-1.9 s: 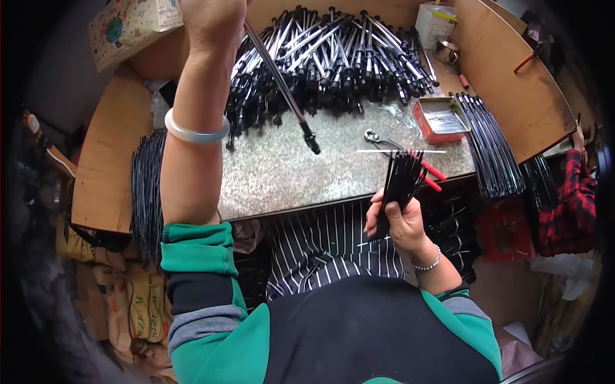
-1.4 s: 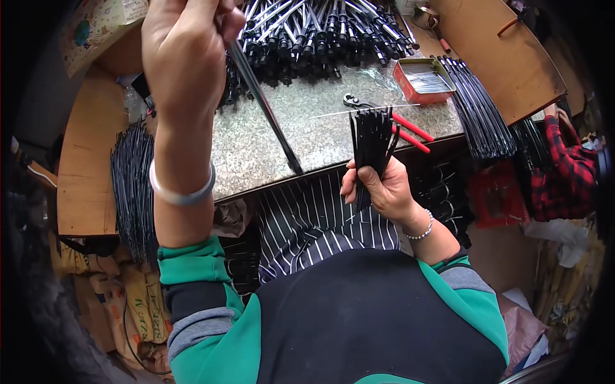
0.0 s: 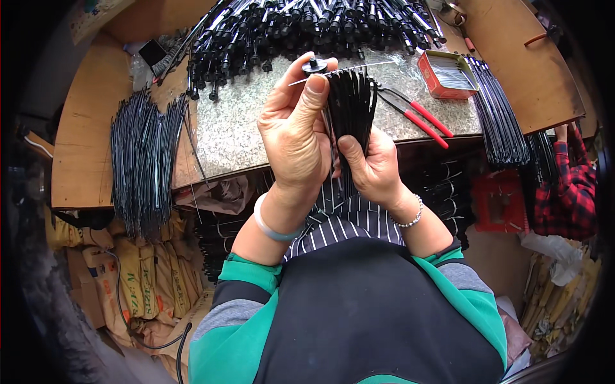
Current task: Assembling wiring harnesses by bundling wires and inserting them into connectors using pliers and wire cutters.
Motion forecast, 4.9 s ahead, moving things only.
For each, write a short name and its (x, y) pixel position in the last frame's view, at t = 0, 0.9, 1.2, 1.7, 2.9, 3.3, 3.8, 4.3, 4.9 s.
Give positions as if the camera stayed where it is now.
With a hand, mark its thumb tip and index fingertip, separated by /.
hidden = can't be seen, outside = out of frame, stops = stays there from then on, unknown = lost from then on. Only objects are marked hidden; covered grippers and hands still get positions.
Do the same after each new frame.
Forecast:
metal umbrella shaft with black fittings: (327, 120) (335, 131) (339, 136) (340, 137) (343, 129) (345, 130) (348, 134) (341, 121) (344, 134)
wired bundle of black umbrella ribs: (351, 123) (365, 126) (369, 129) (369, 128) (357, 124) (359, 123) (358, 127) (354, 120) (350, 135)
left hand: (313, 84)/(308, 53) (319, 87)/(320, 57) (325, 89)/(324, 56) (330, 91)/(326, 60) (313, 81)/(345, 66) (325, 87)/(332, 64) (337, 92)/(336, 69) (338, 88)/(336, 64) (332, 95)/(330, 70)
right hand: (340, 139)/(333, 137) (354, 145)/(342, 144) (360, 150)/(345, 146) (359, 146)/(347, 145) (350, 137)/(338, 121) (347, 133)/(349, 117) (362, 128)/(347, 111) (350, 132)/(367, 107) (358, 129)/(361, 115)

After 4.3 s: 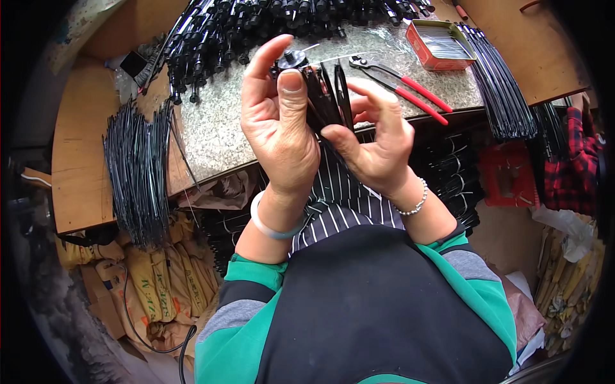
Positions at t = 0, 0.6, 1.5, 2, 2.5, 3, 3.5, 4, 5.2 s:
metal umbrella shaft with black fittings: (312, 110) (318, 125) (323, 125) (313, 110) (309, 147) (266, 127) (275, 123) (272, 129) (277, 147)
wired bundle of black umbrella ribs: (328, 108) (326, 125) (330, 126) (321, 117) (309, 156) (267, 134) (276, 129) (273, 135) (267, 135)
red-handled cutting pliers: (401, 84) (401, 84) (401, 84) (401, 84) (401, 84) (403, 77) (372, 132) (372, 138) (392, 123)
left hand: (299, 76)/(298, 47) (295, 83)/(294, 55) (273, 89)/(316, 54) (303, 92)/(329, 49) (332, 118)/(329, 91) (297, 102)/(297, 80) (298, 100)/(303, 83) (297, 106)/(304, 90) (296, 107)/(302, 90)
right hand: (328, 121)/(343, 89) (336, 115)/(338, 100) (342, 115)/(341, 114) (323, 151)/(326, 134) (348, 153)/(354, 147) (420, 109)/(421, 107) (405, 184)/(409, 157) (401, 186)/(407, 158) (417, 162)/(426, 146)

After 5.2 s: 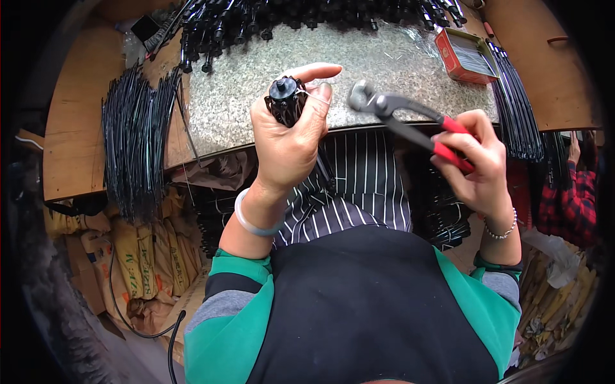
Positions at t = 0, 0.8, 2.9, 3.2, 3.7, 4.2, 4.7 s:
metal umbrella shaft with black fittings: (300, 130) (319, 127) (309, 117) (307, 116) (314, 115) (319, 117) (298, 120)
wired bundle of black umbrella ribs: (291, 115) (317, 134) (307, 126) (306, 124) (312, 124) (317, 126) (298, 120)
red-handled cutting pliers: (421, 125) (387, 71) (389, 176) (385, 148) (393, 140) (404, 140) (429, 90)
left hand: (328, 90)/(337, 74) (351, 105)/(360, 87) (351, 113)/(360, 95) (353, 104)/(357, 90) (356, 103)/(361, 87) (356, 108)/(367, 88) (270, 45)/(304, 16)
right hand: (437, 167)/(448, 153) (383, 127)/(395, 123) (410, 229)/(397, 191) (411, 185)/(389, 138) (418, 173)/(406, 132) (426, 170)/(425, 148) (430, 106)/(438, 82)

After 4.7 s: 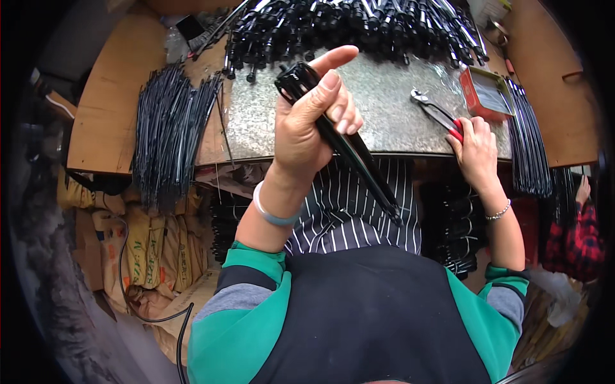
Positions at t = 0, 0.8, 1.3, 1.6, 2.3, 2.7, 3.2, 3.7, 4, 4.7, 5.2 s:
metal umbrella shaft with black fittings: (336, 137) (373, 41) (435, 38) (432, 38) (417, 33) (411, 35) (408, 38) (413, 51) (406, 51) (375, 23) (382, 42)
wired bundle of black umbrella ribs: (336, 137) (389, 80) (423, 93) (418, 94) (419, 87) (416, 89) (420, 90) (428, 97) (419, 98) (392, 76) (401, 98)
left hand: (322, 71)/(349, 49) (420, 65)/(382, 4) (447, 45)/(434, 0) (453, 41)/outside (442, 40)/outside (446, 49)/outside (427, 51)/(411, 1) (437, 68)/(425, 17) (441, 58)/(393, 9) (379, 20)/(364, 7) unknown
right hand: (448, 137)/(457, 115) (374, 107)/(425, 37) (437, 79)/(460, 32) (427, 77)/(437, 54) (420, 81)/(426, 68) (414, 86)/(429, 73) (418, 96)/(431, 85) (419, 110)/(433, 82) (408, 104)/(429, 78) (387, 89)/(427, 53) (388, 78)/(389, 43)

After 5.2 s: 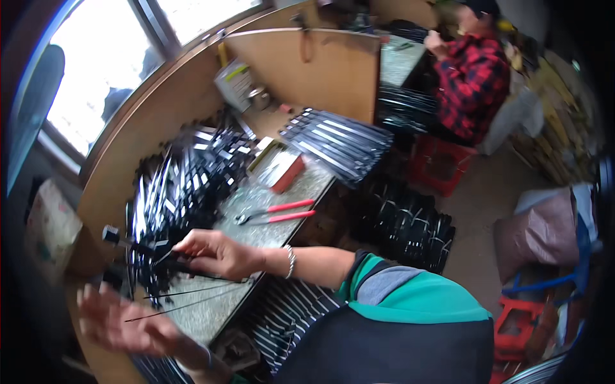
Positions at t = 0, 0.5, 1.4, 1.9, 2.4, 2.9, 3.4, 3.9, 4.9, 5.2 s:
metal umbrella shaft with black fittings: (173, 257) (184, 247) (178, 243) (179, 242) (177, 249) (182, 268) (205, 298) (243, 306) (216, 296) (216, 298)
wired bundle of black umbrella ribs: (206, 269) (206, 271) (202, 267) (205, 270) (203, 274) (203, 270) (227, 297) (256, 310) (231, 310) (232, 313)
red-handled cutting pliers: (274, 213) (274, 213) (274, 213) (274, 213) (274, 213) (274, 213) (274, 213) (274, 213) (254, 272) (251, 281)
left hand: (144, 320)/(87, 305) (189, 263)/(172, 231) (178, 247)/(165, 225) (171, 252)/(161, 225) (173, 262)/(152, 226) (171, 252)/(158, 234) (205, 277)/(208, 268) (252, 292)/(235, 269) (220, 282)/(218, 267) (218, 284)/(219, 269)
right hand: (192, 268)/(175, 254) (208, 258)/(191, 248) (208, 260)/(202, 248) (208, 262)/(204, 251) (205, 262)/(204, 253) (211, 273)/(211, 255) (245, 309)/(233, 271) (248, 299)/(253, 297) (289, 277)/(263, 261) (290, 288)/(268, 272)

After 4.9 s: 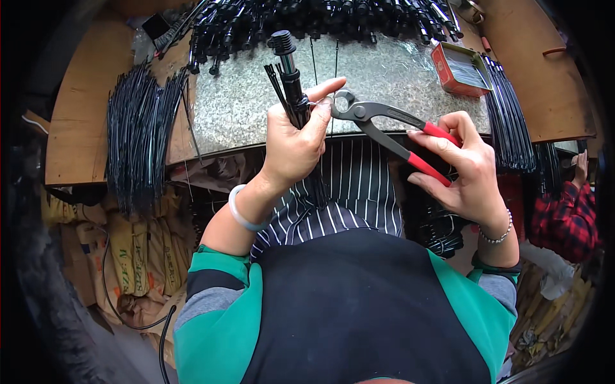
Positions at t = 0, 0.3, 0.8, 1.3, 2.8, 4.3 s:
metal umbrella shaft with black fittings: (302, 113) (301, 116) (302, 127) (305, 133) (373, 183) hidden
wired bundle of black umbrella ribs: (306, 144) (305, 149) (299, 130) (300, 134) (349, 163) hidden
red-handled cutting pliers: (404, 136) (389, 141) (373, 170) (378, 183) (436, 106) (413, 94)
left hand: (332, 102)/(340, 84) (330, 103)/(340, 87) (335, 120)/(345, 89) (340, 128)/(350, 97) (389, 189)/(431, 173) (178, 123)/(163, 114)
right hand: (419, 175)/(421, 136) (410, 187)/(409, 149) (398, 211)/(392, 179) (401, 227)/(381, 199) (400, 121)/(374, 112) (422, 103)/(423, 80)

